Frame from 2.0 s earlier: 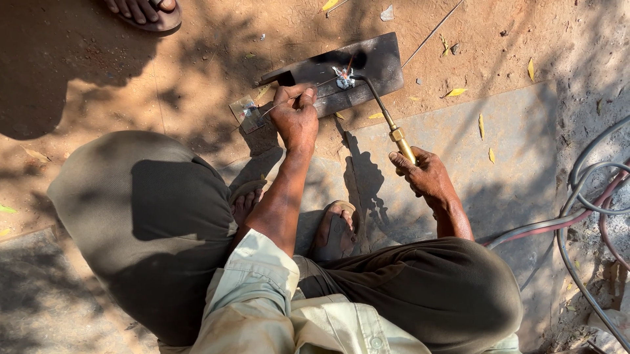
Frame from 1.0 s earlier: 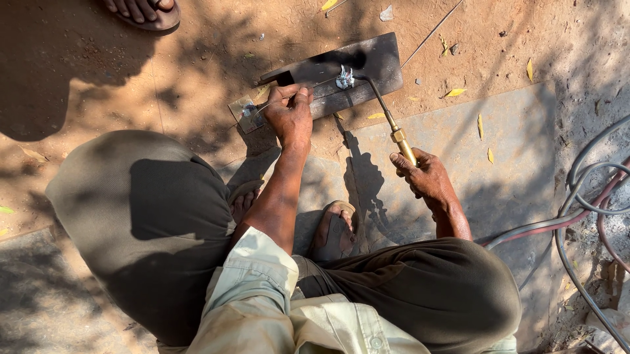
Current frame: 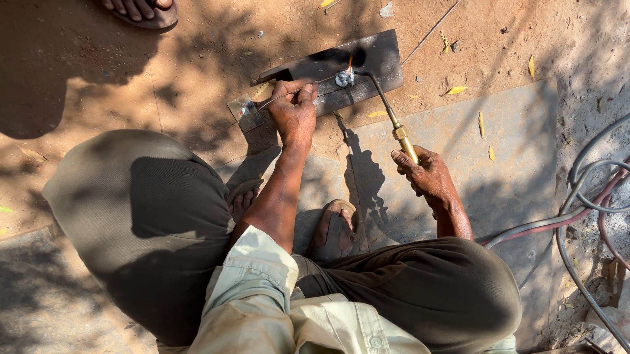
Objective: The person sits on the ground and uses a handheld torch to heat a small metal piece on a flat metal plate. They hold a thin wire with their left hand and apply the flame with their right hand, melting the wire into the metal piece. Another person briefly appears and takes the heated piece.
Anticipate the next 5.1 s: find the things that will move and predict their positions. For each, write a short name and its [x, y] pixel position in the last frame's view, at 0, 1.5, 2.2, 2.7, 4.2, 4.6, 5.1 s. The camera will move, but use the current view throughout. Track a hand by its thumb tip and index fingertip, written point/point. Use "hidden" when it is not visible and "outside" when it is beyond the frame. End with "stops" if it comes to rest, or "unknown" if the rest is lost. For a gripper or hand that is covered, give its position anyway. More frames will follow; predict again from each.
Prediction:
brass gas torch: [400, 133] [403, 137] [401, 135] [401, 140] [406, 134] [416, 134] [421, 135]
thin filler wire: [299, 89] [302, 92] [304, 90] [301, 93] [303, 89] [300, 90] [317, 74]
left hand: [310, 80]/[308, 76] [315, 81]/[313, 76] [315, 78]/[313, 74] [314, 77]/[313, 75] [316, 79]/[313, 76] [306, 79]/[303, 76] [318, 90]/[328, 73]
right hand: [395, 154]/[400, 165] [397, 157]/[402, 169] [396, 156]/[401, 168] [397, 160]/[401, 170] [400, 156]/[405, 166] [409, 157]/[413, 169] [411, 160]/[412, 170]

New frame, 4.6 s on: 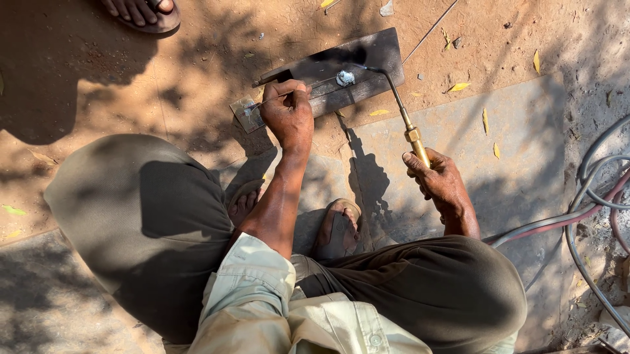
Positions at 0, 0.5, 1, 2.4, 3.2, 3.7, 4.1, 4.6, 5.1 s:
brass gas torch: [412, 135] [417, 135] [417, 139] [393, 140] [387, 139] [396, 138] stops
thin filler wire: [296, 92] [312, 77] [317, 75] [289, 99] [287, 98] [288, 97] [297, 99] stops
left hand: [302, 82]/[299, 79] [313, 92]/[322, 76] [319, 95]/[323, 80] [299, 86]/[295, 83] [299, 85]/[293, 83] [299, 84]/[295, 81] [315, 87]/[311, 85] stops
right hand: [406, 157]/[410, 169] [408, 160]/[409, 170] [407, 163]/[409, 171] [389, 160]/[394, 170] [385, 161]/[390, 170] [392, 159]/[397, 169] stops

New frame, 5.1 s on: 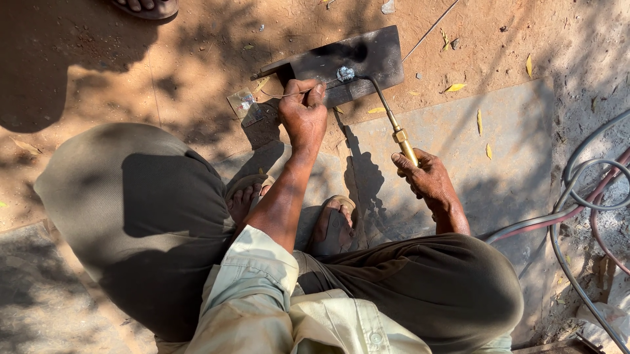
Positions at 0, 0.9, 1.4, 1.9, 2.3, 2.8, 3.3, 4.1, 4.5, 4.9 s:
brass gas torch: [400, 137] [397, 130] [396, 125] [395, 124] [394, 123] [395, 127] [398, 133] [398, 136] [395, 135] [392, 132]
thin filler wire: [305, 92] [299, 88] [299, 83] [298, 84] [298, 80] [298, 80] [299, 86] stops
left hand: [323, 84]/[318, 80] [318, 78]/[315, 74] [318, 73]/[314, 70] [317, 72]/[312, 70] [316, 69]/[312, 68] [315, 71]/[310, 68] [314, 77]/[308, 75] [317, 83]/[313, 80] [316, 81]/[312, 79] [313, 79]/[308, 79]
right hand: [396, 157]/[401, 168] [394, 151]/[398, 162] [392, 146]/[396, 156] [391, 146]/[396, 158] [391, 144]/[396, 157] [392, 147]/[396, 158] [393, 154]/[399, 164] [394, 157]/[398, 166] [392, 156]/[397, 166] [391, 152]/[396, 162]

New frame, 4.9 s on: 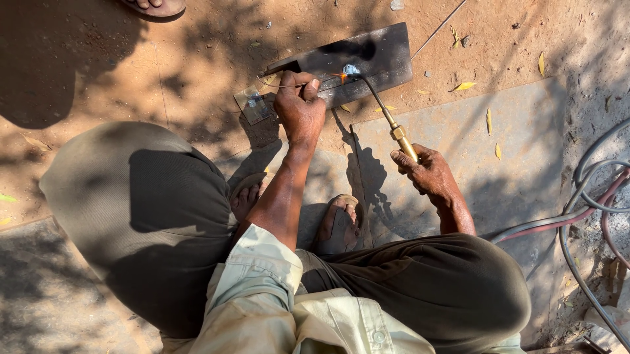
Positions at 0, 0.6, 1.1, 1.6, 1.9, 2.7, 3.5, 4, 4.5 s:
brass gas torch: [397, 133] [400, 128] [401, 129] [405, 129] [404, 132] [405, 129] [414, 132] stops
left hand: [317, 79]/[312, 78] [319, 71]/[315, 70] [321, 71]/[317, 68] [321, 73]/[319, 70] [317, 74]/[311, 72] [319, 73]/[314, 71] [321, 74]/[318, 72] stops
right hand: [395, 153]/[400, 164] [398, 149]/[402, 158] [398, 150]/[403, 160] [400, 149]/[404, 159] [399, 153]/[403, 163] [401, 151]/[405, 161] [408, 153]/[411, 162] stops

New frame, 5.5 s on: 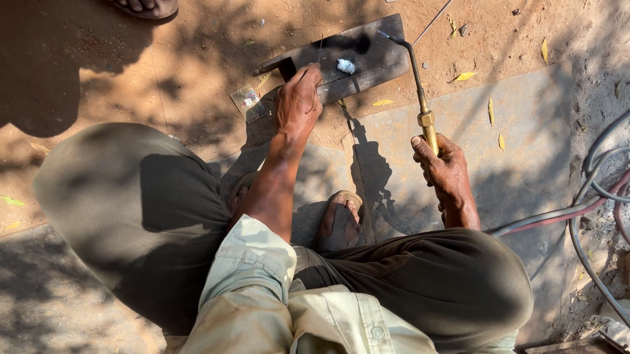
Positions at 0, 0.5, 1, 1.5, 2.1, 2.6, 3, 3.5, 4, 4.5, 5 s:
brass gas torch: [425, 119] [397, 132] [389, 125] [391, 121] [398, 124] [420, 121] [435, 120] [441, 121] stops
thin filler wire: [319, 63] [281, 70] [282, 69] [283, 69] [287, 73] [287, 75] stops
left hand: [314, 82]/[323, 73] [280, 60]/[275, 58] [290, 62]/[287, 58] [295, 65]/[291, 57] [297, 65]/[296, 56] [297, 68]/[295, 59] [298, 70]/[294, 64] [298, 72]/[296, 67] stops
right hand: [415, 140]/[415, 148] [392, 153]/[394, 164] [385, 145]/[390, 157] [386, 143]/[391, 153] [394, 145]/[397, 154] [410, 141]/[410, 147] [420, 140]/[420, 148] [425, 140]/[424, 144] stops

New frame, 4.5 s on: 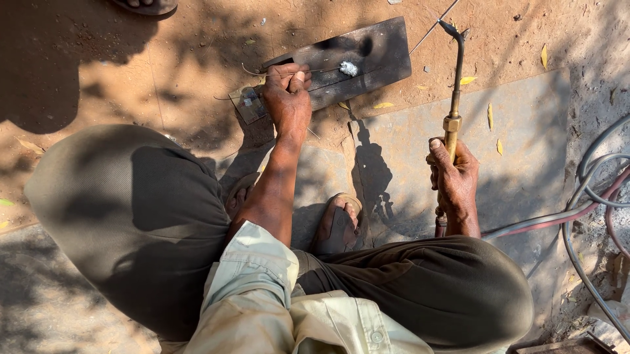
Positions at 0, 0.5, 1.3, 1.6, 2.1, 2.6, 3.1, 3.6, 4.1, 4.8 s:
brass gas torch: [452, 124] [453, 123] [452, 123] [453, 123] [454, 123] [454, 124] [453, 128] [449, 127] [454, 136] [434, 163]
thin filler wire: [290, 74] [290, 72] [290, 72] [290, 72] [291, 73] [290, 73] [286, 69] [278, 62] [270, 47] [248, 4]
left hand: [302, 69]/[299, 63] [300, 67]/[299, 63] [301, 68]/[299, 63] [301, 68]/[299, 62] [302, 69]/[300, 64] [302, 70]/[299, 64] [299, 64]/[296, 59] [290, 56]/[287, 48] [285, 37]/[280, 28] outside
right hand: [435, 143]/[432, 146] [436, 142]/[433, 146] [436, 143]/[433, 147] [436, 143]/[433, 147] [437, 144]/[434, 148] [438, 143]/[435, 147] [437, 146]/[437, 154] [434, 145]/[435, 156] [434, 157]/[437, 164] [415, 170]/[419, 183]

